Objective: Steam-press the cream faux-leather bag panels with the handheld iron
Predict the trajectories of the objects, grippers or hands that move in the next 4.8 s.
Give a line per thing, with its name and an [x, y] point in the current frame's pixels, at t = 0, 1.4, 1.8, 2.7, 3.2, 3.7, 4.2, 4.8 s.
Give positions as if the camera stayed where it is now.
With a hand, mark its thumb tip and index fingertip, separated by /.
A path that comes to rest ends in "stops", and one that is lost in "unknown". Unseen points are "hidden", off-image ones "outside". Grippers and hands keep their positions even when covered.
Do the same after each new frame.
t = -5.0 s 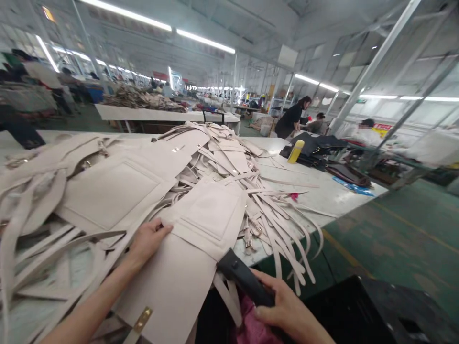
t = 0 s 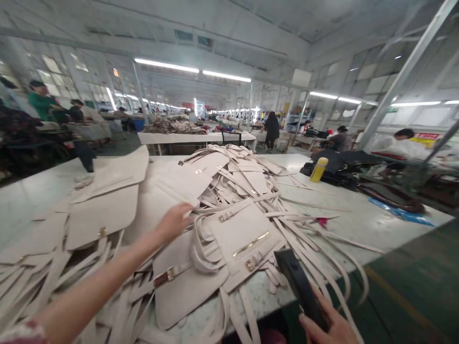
black handheld iron with hose: hidden [307, 284] [285, 259] [266, 245] [225, 253] [227, 255] [226, 248] [313, 298]
cream bag panel with straps: [219, 253] [217, 271] [215, 279] [213, 287] [213, 287] [213, 287] [213, 287] [225, 293]
left hand: [190, 216]/[194, 210] [254, 309]/[260, 278] outside/[266, 302] [247, 342]/[265, 304] [254, 340]/[266, 306] outside/[266, 305] outside/[268, 309] [229, 251]/[230, 246]

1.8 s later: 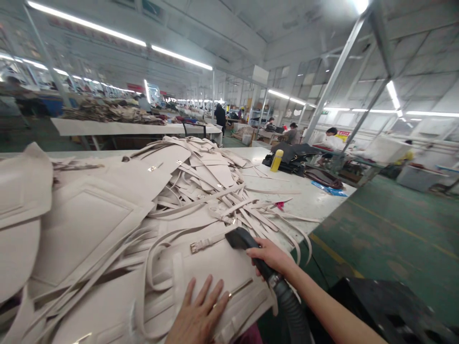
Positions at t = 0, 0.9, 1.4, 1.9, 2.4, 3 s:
black handheld iron with hose: [250, 248] [231, 240] [185, 260] [188, 261] [186, 253] [273, 278]
cream bag panel with straps: [176, 291] [173, 302] [173, 302] [173, 302] [173, 302] [189, 301]
left hand: outside/[233, 296] [215, 343]/[232, 298] [223, 338]/[233, 299] outside/[233, 298] outside/[234, 303] [192, 255]/[194, 249]
right hand: [248, 252]/[246, 247] [231, 244]/[231, 242] [185, 273]/[181, 267] [186, 277]/[178, 266] [182, 270]/[181, 246] [277, 308]/[279, 275]

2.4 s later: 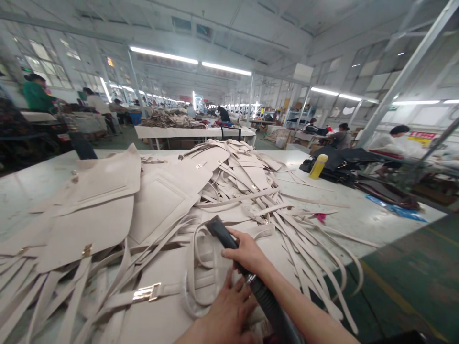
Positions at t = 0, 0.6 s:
black handheld iron with hose: [227, 240] [311, 287]
cream bag panel with straps: [215, 277] [225, 283]
left hand: [258, 340]/[267, 298] [229, 244]/[230, 238]
right hand: [224, 253]/[222, 233] [316, 317]/[317, 287]

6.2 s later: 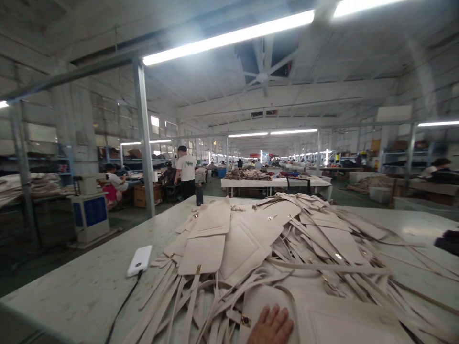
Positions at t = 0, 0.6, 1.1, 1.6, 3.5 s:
black handheld iron with hose: hidden hidden hidden outside [399, 343]
left hand: [286, 339]/[291, 326] outside/[347, 335] outside outside outside

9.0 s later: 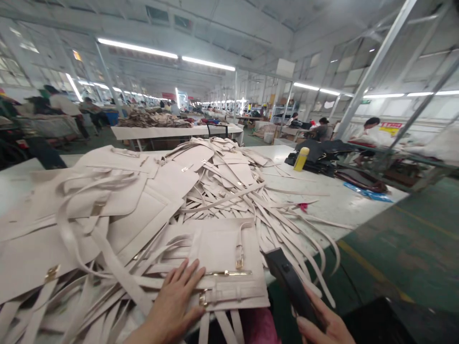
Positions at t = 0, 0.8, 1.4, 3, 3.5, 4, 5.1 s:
black handheld iron with hose: [288, 282] [270, 275] [265, 223] [194, 233] hidden hidden [217, 292]
left hand: [199, 305]/[205, 269] [231, 316]/[244, 279] [225, 316]/[243, 284] [181, 293]/[195, 276] unknown
right hand: [298, 318]/[290, 283] [276, 294]/[266, 270] [260, 224]/[260, 220] [178, 225]/[181, 232] unknown

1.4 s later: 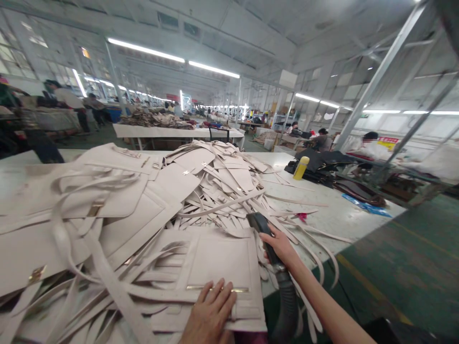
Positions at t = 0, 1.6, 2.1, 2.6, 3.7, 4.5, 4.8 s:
black handheld iron with hose: [264, 233] [190, 241] hidden hidden [212, 307] hidden hidden
cream bag panel with straps: [195, 275] [195, 275] [195, 275] [195, 275] [195, 275] [191, 250] [206, 319]
left hand: [218, 334]/[238, 298] [172, 306]/[188, 287] unknown
right hand: [259, 234]/[259, 229] [175, 231]/[177, 239] unknown

